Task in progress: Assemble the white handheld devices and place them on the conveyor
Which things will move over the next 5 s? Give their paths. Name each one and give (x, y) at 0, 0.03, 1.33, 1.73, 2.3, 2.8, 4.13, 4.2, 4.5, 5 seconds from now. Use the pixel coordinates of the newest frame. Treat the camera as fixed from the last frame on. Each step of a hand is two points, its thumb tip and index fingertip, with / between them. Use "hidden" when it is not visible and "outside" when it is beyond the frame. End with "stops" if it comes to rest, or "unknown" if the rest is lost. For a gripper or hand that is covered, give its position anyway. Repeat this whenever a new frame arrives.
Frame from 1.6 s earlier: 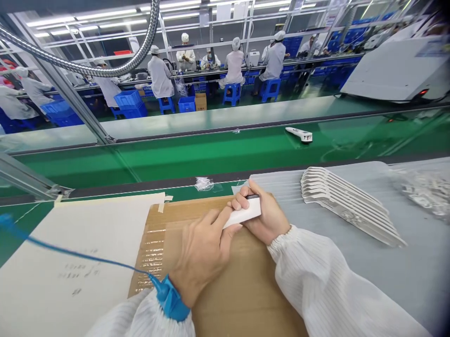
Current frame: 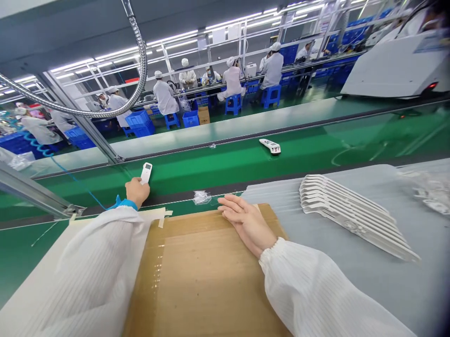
white handheld thermometer: (146, 174) (145, 174) (81, 186) stops
white thermometer body with circuit board: (271, 146) (271, 146) (271, 146) (271, 146) (271, 146) (271, 146) (216, 142) (218, 143) (211, 197) (201, 218)
clear plastic film scrap: (212, 146) (212, 146) (212, 146) (212, 146) (195, 150) (183, 152) hidden hidden hidden hidden
left hand: (149, 185)/(144, 180) (149, 186)/(143, 181) (177, 211)/(183, 208) (169, 180)/(172, 181) (185, 149)/(188, 153) (180, 157)/(179, 162) (218, 149)/(215, 154) (219, 153)/(218, 156) (217, 199)/(213, 197) (206, 222)/(212, 224)

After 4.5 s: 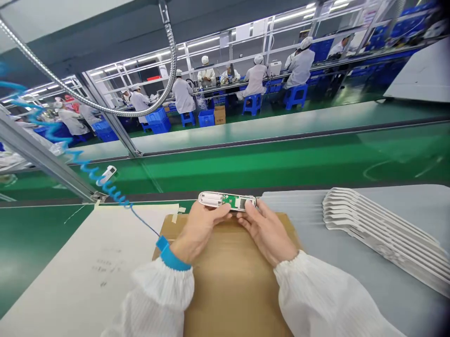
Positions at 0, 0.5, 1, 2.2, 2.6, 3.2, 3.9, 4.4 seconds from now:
white thermometer body with circuit board: (227, 201) (218, 219) (218, 224) (190, 206) (194, 206) (197, 206) (203, 211) (206, 210)
white plastic front cover: hidden hidden hidden hidden (359, 235) (358, 233) (229, 214) (227, 217)
left hand: (232, 203)/(227, 200) (219, 225)/(224, 227) (218, 227)/(226, 225) (193, 205)/(197, 209) (207, 211)/(205, 211) (208, 214)/(206, 208) (218, 218)/(214, 221) (214, 212)/(217, 217)
right hand: (246, 199)/(243, 199) (231, 215)/(229, 213) (230, 216)/(230, 220) (234, 205)/(238, 199) (359, 243)/(370, 241) (350, 240)/(371, 248) (236, 213)/(236, 195) (232, 216)/(228, 207)

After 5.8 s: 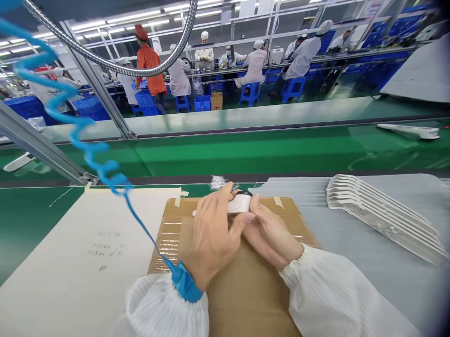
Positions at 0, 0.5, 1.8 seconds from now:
white thermometer body with circuit board: (238, 202) (236, 205) (198, 187)
left hand: (245, 209)/(232, 184) (249, 211)/(245, 194) (211, 185)/(208, 188)
right hand: (245, 191)/(233, 191) (245, 193)/(233, 196) (235, 202)/(234, 198)

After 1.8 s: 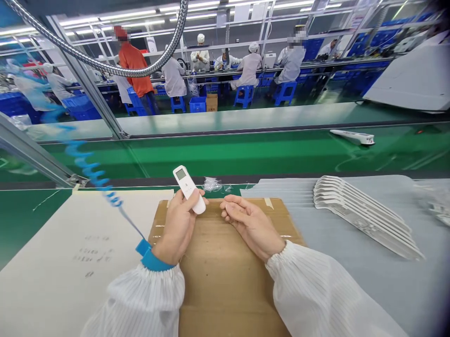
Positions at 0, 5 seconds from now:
left hand: (202, 187)/(199, 190) (164, 247)/(166, 271)
right hand: (226, 204)/(225, 200) (266, 255)/(261, 247)

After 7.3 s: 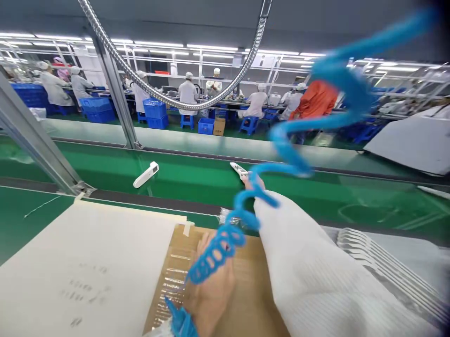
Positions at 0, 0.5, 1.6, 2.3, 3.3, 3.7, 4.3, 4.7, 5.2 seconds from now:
white thermometer body with circuit board: (240, 172) (234, 213) (225, 243) (219, 242) (225, 240) (217, 242) (203, 230) (202, 240) (236, 240)
white plastic front cover: hidden hidden hidden hidden hidden hidden hidden (380, 278) (290, 249)
left hand: (228, 245)/(235, 252) (220, 233)/(217, 220) (221, 237)/(223, 235) (217, 233)/(219, 235) (223, 239)/(225, 234) (219, 237)/(221, 237) (209, 227)/(206, 223) (193, 236)/(193, 230) (246, 234)/(231, 222)
right hand: (239, 175)/(241, 172) (254, 198)/(246, 191) (237, 222)/(237, 224) (238, 224)/(235, 234) (245, 216)/(237, 223) (249, 229)/(241, 243) (288, 233)/(289, 235) (396, 292)/(393, 293) (297, 252)/(295, 236)

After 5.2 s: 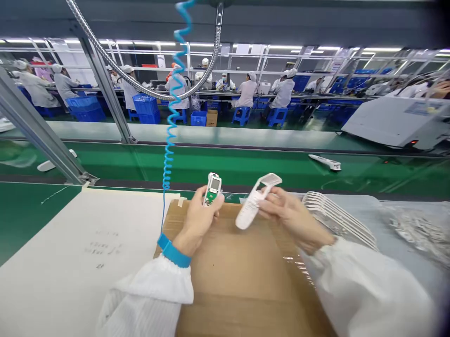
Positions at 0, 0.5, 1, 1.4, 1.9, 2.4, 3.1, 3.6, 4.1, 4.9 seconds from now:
white thermometer body with circuit board: (212, 191) (214, 192) (238, 194) (250, 207) (238, 198) (242, 203) (234, 196) (184, 157) (177, 157) (177, 157)
white plastic front cover: (256, 200) (229, 202) (227, 203) (246, 216) (229, 208) (239, 209) hidden hidden hidden hidden
left hand: (224, 194)/(216, 190) (218, 197)/(217, 209) (227, 209)/(228, 200) (248, 232)/(237, 217) (234, 211)/(228, 195) (238, 217)/(232, 204) (223, 196)/(222, 201) (176, 172)/(176, 165) unknown
right hand: (258, 199)/(261, 193) (239, 200)/(233, 188) (238, 201)/(234, 192) (257, 189)/(246, 198) (237, 196)/(226, 200) (251, 190)/(246, 196) (244, 193)/(234, 191) (237, 197)/(234, 192) (234, 200)/(233, 195) (233, 202)/(232, 198)

